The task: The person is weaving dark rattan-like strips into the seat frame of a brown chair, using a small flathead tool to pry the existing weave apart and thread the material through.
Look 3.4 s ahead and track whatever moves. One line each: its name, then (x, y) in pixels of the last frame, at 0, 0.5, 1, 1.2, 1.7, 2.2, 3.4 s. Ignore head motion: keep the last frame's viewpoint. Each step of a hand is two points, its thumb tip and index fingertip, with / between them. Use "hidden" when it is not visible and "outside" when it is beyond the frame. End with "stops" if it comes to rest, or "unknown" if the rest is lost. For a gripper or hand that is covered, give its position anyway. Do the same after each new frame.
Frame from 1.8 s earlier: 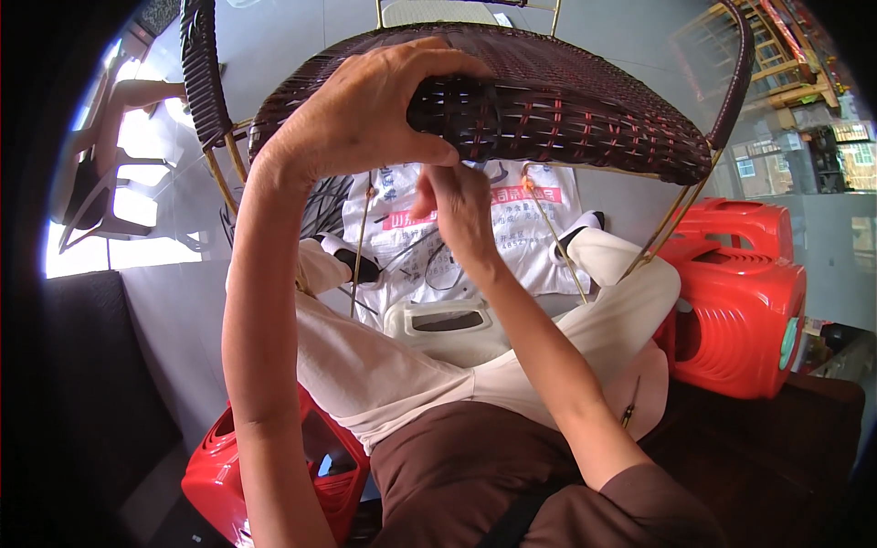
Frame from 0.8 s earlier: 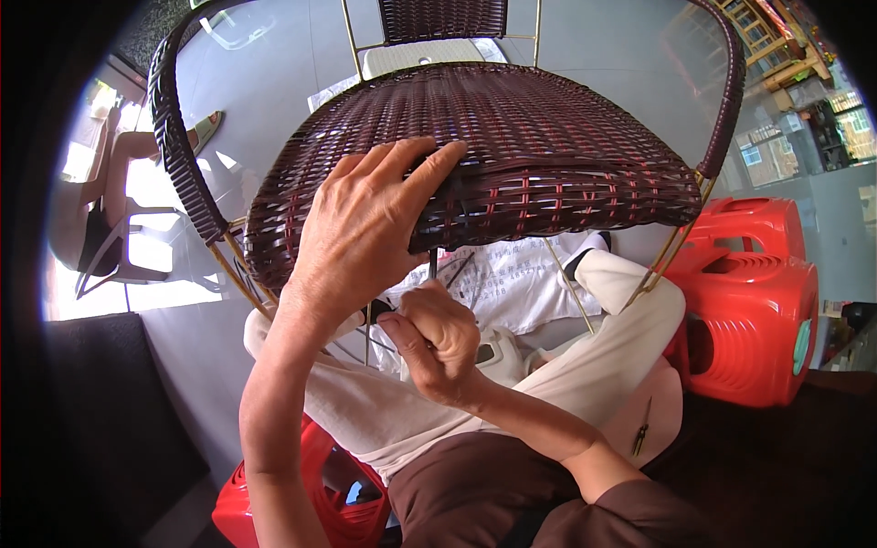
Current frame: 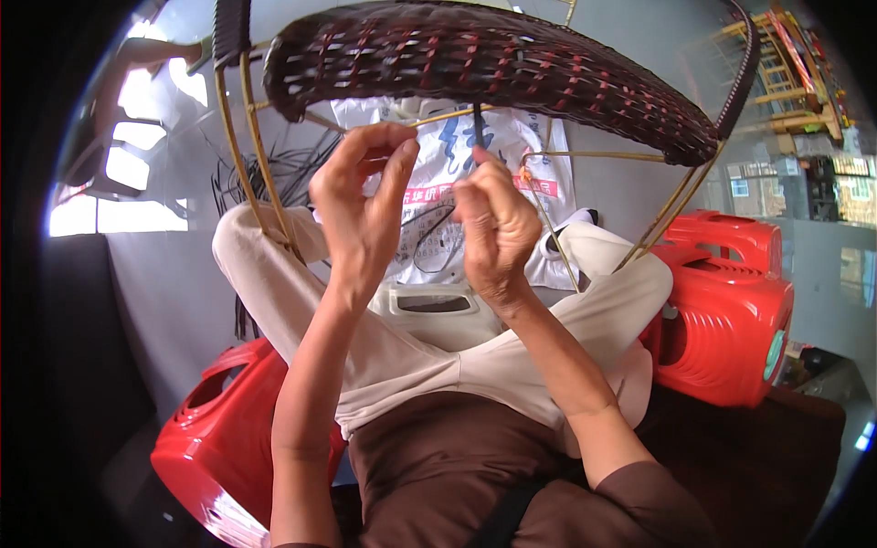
dark rattan strip: (478, 130) (476, 127) (483, 124) (478, 120) (474, 112) (475, 107) (488, 119)
left hand: (414, 144)/(411, 126) (463, 109)/(477, 86) (453, 104)/(471, 77) (440, 92)/(462, 60) (443, 66)/(475, 66) (454, 62)/(493, 70) (443, 62)/(467, 57)
right hand: (462, 184)/(458, 208) (499, 174)/(476, 174) (493, 129)/(496, 115) (485, 123)/(495, 111) (476, 106)/(485, 117) (483, 96)/(486, 108) (480, 96)/(503, 101)

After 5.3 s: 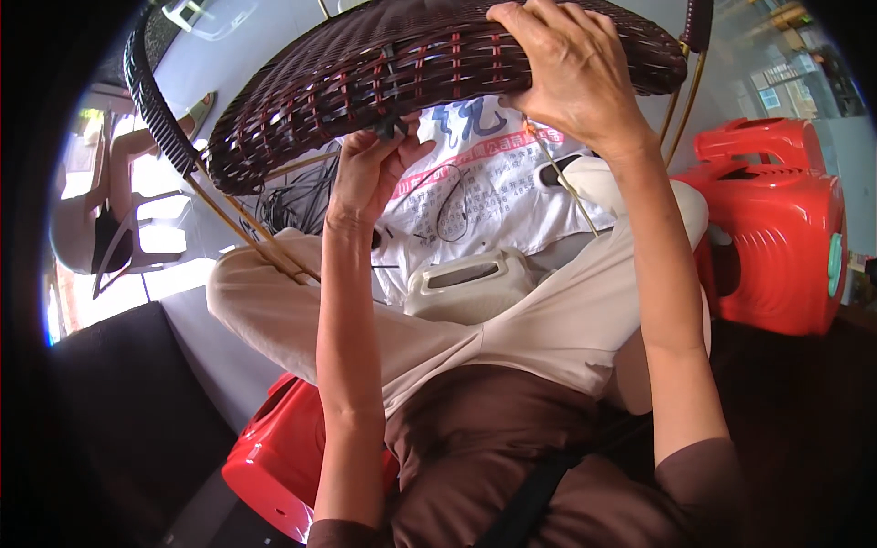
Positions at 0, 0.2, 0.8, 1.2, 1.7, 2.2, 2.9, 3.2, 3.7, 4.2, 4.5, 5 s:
brown woven chair: (432, 48) (427, 45) (416, 28) stops
dark rattan strip: (391, 127) (387, 124) (389, 103) (394, 98) (393, 93) (384, 99) (380, 104) (380, 103) (386, 101) (385, 101) (389, 102) (378, 101)
left hand: (393, 131)/(403, 116) (392, 130)/(404, 112) (392, 113)/(399, 90) (392, 109)/(398, 94) (381, 109)/(373, 98) (370, 106)/(373, 108) (367, 121)/(377, 117) (367, 108)/(383, 108) (373, 107)/(382, 105) (373, 105)/(388, 104) (375, 106)/(397, 124) (389, 135)/(379, 158)
right hand: (539, 70)/(512, 22) (536, 65)/(504, 11) (450, 13)/outside (424, 68)/(439, 70) (400, 102)/(404, 96) (402, 116)/(401, 104) (390, 103)/(390, 100) (389, 114)/(386, 109) (393, 109)/(391, 103) (397, 113)/(397, 102) (426, 127)/(425, 116) (416, 147)/(410, 143)

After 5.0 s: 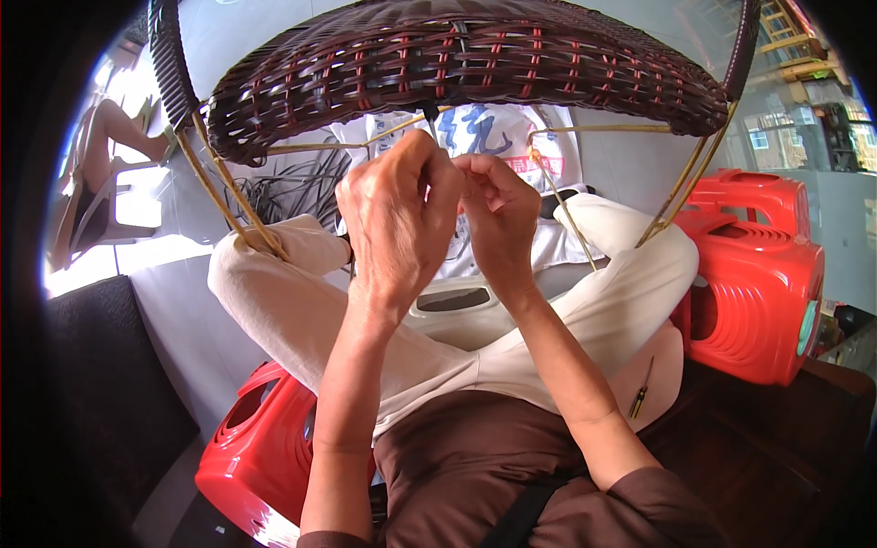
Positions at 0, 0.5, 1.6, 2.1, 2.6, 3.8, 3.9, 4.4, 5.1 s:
dark rattan strip: (432, 121) (433, 122) (434, 122) (458, 117) (439, 136) (436, 129) (437, 133) (458, 98) (457, 129)
left hand: (438, 162)/(422, 185) (447, 189)/(432, 209) (400, 97)/(446, 12) (402, 73)/(438, 19) (420, 109)/(434, 20) (417, 128)/(421, 112) (409, 110)/(421, 96) (423, 107)/(415, 83) (412, 105)/(406, 89)
right hand: (454, 175)/(447, 168) (435, 127)/(404, 128) (444, 141)/(428, 165) (454, 139)/(456, 149) (450, 156)/(432, 185) (448, 152)/(430, 156) (449, 154)/(432, 158) (477, 102)/(465, 108) (501, 113)/(496, 108)

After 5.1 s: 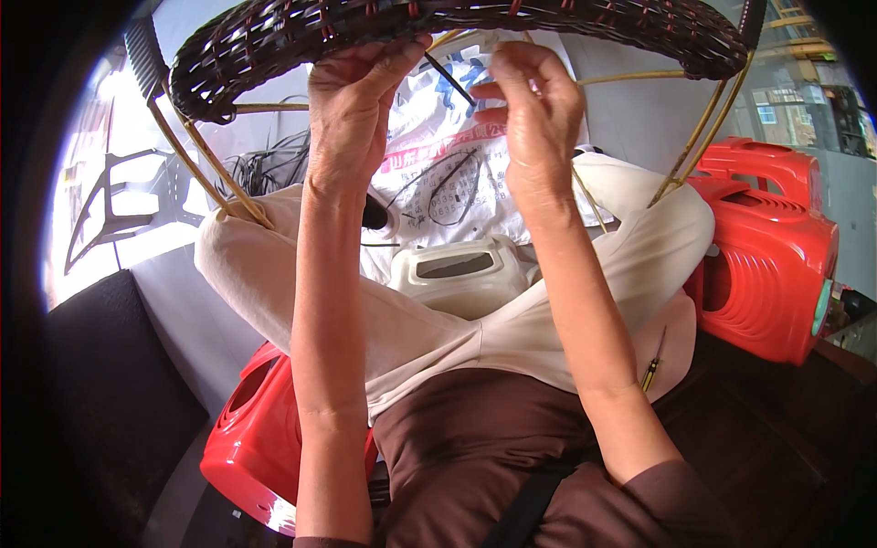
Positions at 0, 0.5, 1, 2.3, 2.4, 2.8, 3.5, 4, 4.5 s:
dark rattan strip: (447, 77) (443, 63) (425, 57) hidden hidden hidden hidden hidden (412, 47)
left hand: (395, 54)/(387, 38) (415, 50)/(411, 36) (413, 45)/(406, 15) (396, 64)/(388, 45) (408, 62)/(401, 47) (399, 51)/(403, 35) (404, 52)/(413, 33) (394, 37)/(393, 19) (392, 51)/(405, 50)
right hand: (494, 56)/(490, 53) (479, 79)/(472, 83) (449, 116)/(444, 119) (701, 248)/(697, 241) (663, 205)/(660, 199) (531, 59)/(546, 12) (539, 26)/outside (543, 27)/outside (545, 30)/outside

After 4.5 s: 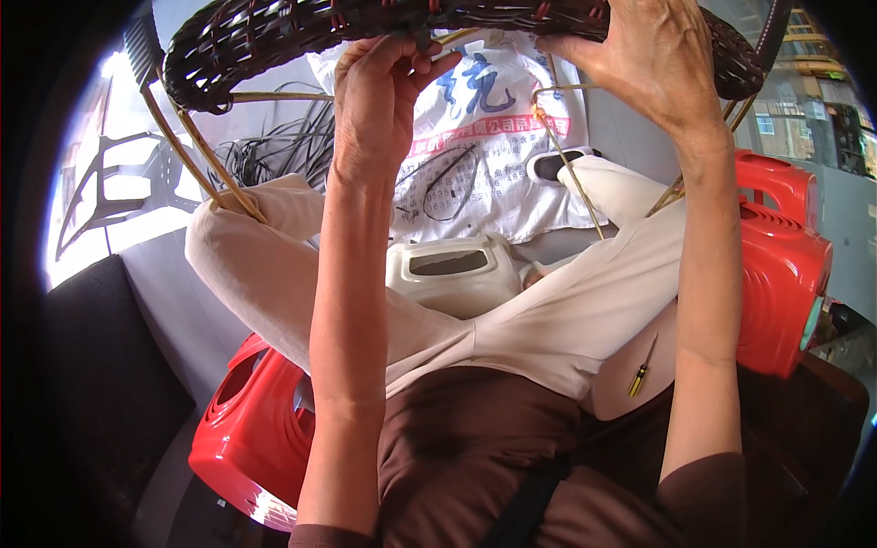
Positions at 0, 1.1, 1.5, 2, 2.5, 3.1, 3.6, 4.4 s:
brown woven chair: (463, 7) (462, 11) (464, 10) (464, 4) (462, 5) (458, 12) outside outside
left hand: (401, 45)/(415, 44) (402, 15)/outside (390, 29)/outside (398, 25)/outside (381, 19)/outside (409, 3)/outside (400, 26)/outside (412, 5)/outside
right hand: (565, 36)/outside (569, 34)/outside (567, 29)/outside (575, 43)/outside (572, 39)/outside (566, 34)/outside (525, 65)/outside outside

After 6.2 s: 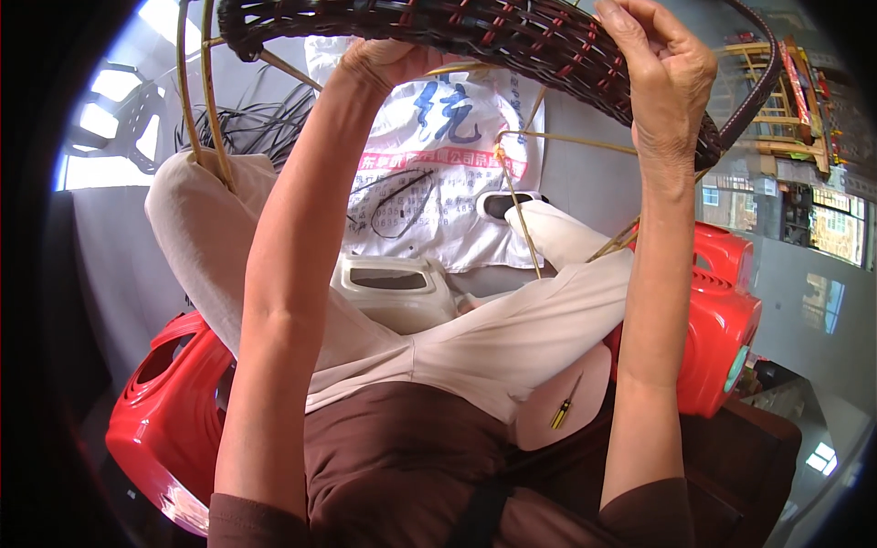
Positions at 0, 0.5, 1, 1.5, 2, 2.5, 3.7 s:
brown woven chair: (486, 22) (498, 33) (485, 32) (489, 28) (507, 22) (515, 17) (442, 1)
right hand: (602, 6)/(600, 13) (600, 6)/(597, 17) (596, 4)/(593, 16) (598, 2)/(596, 11) outside/(583, 9) (608, 36)/(604, 38) (385, 125)/(443, 50)

